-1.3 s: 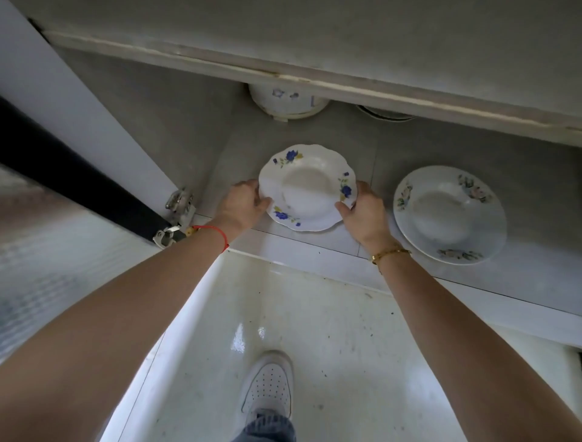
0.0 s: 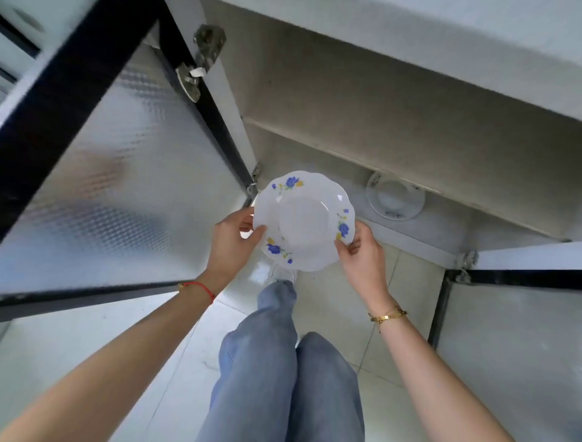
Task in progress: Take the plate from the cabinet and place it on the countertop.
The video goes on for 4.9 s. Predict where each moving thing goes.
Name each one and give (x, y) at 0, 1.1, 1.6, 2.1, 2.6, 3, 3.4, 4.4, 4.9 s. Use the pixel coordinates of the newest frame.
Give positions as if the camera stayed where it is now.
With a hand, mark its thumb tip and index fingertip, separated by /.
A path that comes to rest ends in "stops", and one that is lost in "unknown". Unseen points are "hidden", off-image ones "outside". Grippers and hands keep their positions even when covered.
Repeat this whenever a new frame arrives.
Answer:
scalloped white plate with blue flowers: (304, 221) hidden hidden outside outside outside outside stops

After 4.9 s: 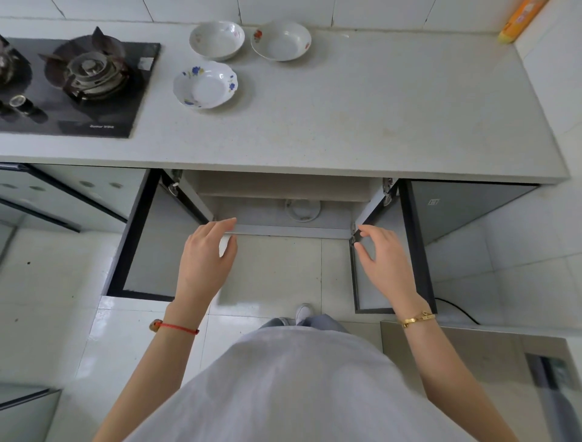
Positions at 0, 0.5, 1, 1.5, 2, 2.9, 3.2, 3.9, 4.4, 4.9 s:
round white plate with pink flowers: (303, 209) (303, 209) (303, 209) (303, 209) (299, 208) (295, 226) (293, 235) (297, 224) (322, 138) (295, 82)
left hand: (231, 239)/(233, 221) (236, 228)/(240, 213) (268, 217)/(267, 210) (276, 219)/(274, 214) (285, 212)/(284, 209) (280, 231)/(279, 226) (275, 243)/(275, 236) (265, 237)/(261, 225) (283, 162)/(282, 148) (264, 106)/(263, 97)
right hand: (359, 244)/(360, 226) (347, 232)/(350, 218) (329, 222)/(333, 216) (315, 220)/(319, 215) (315, 211)/(318, 207) (312, 231)/(313, 227) (312, 242)/(314, 236) (328, 238)/(333, 224) (353, 153)/(354, 143) (326, 100)/(328, 93)

